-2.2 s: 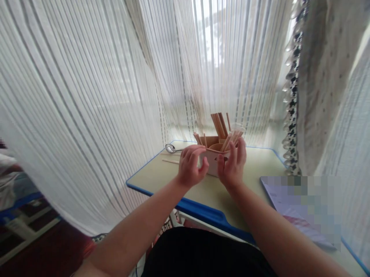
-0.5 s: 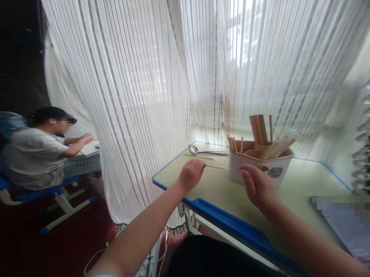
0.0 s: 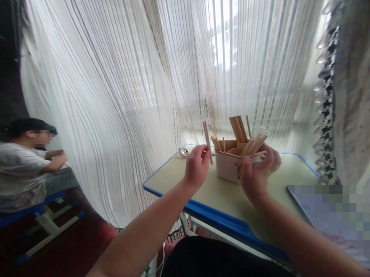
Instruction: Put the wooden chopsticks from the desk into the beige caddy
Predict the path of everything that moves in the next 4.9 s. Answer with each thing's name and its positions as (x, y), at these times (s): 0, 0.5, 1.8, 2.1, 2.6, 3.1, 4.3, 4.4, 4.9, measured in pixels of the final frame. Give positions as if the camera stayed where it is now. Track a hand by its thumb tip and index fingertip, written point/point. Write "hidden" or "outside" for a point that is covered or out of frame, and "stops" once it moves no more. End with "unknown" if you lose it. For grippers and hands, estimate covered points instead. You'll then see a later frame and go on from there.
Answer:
light wooden chopstick: (208, 142) (236, 130) hidden hidden hidden hidden hidden hidden hidden
light wooden chopstick: (188, 158) (188, 158) hidden (190, 160) (196, 162) (192, 166) (228, 163) (222, 148) (246, 145)
left hand: (209, 151)/(210, 150) (235, 137)/(236, 137) (199, 158)/(198, 153) (196, 160)/(197, 157) (199, 162)/(199, 163) (201, 165)/(200, 166) (218, 168)/(219, 168) (218, 159)/(222, 162) (245, 135)/(244, 130)
right hand: (246, 158)/(265, 145) (249, 155)/(256, 144) (233, 167)/(235, 153) (219, 176)/(215, 169) (218, 178)/(215, 169) (216, 174)/(214, 173) (251, 158)/(241, 158) (262, 157)/(256, 147) (243, 153)/(263, 140)

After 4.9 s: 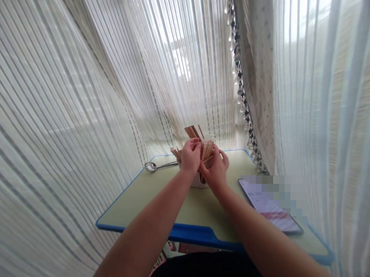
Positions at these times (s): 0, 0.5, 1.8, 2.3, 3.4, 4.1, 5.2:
bunch of plastic-wrapped chopsticks: (208, 151) (202, 151) (193, 150) (190, 153) stops
left hand: (199, 143)/(198, 139) (204, 146)/(202, 141) (199, 147)/(185, 136) (169, 163)/(163, 159) (153, 172)/(150, 164) (148, 171)/(147, 165) (145, 172)/(147, 165)
right hand: (200, 161)/(213, 146) (199, 163)/(203, 149) (205, 163)/(201, 155) (202, 169)/(200, 156) (167, 169)/(168, 164) (168, 169)/(168, 168) (166, 168)/(166, 169)

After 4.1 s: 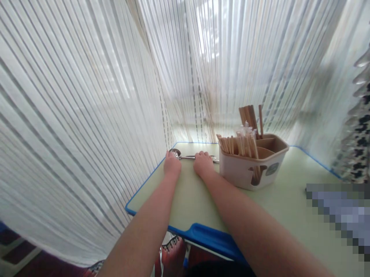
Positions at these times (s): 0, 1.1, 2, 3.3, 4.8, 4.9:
steel soup ladle: hidden hidden (186, 156) (177, 149) outside outside
left hand: (176, 158)/(174, 151) (172, 158)/(174, 150) (172, 159)/(172, 150) (175, 150)/(180, 157) outside outside
right hand: (198, 158)/(196, 157) (197, 157)/(196, 158) (197, 159)/(196, 160) (189, 155)/(188, 153) (354, 194)/(336, 188) (351, 185)/(332, 180)

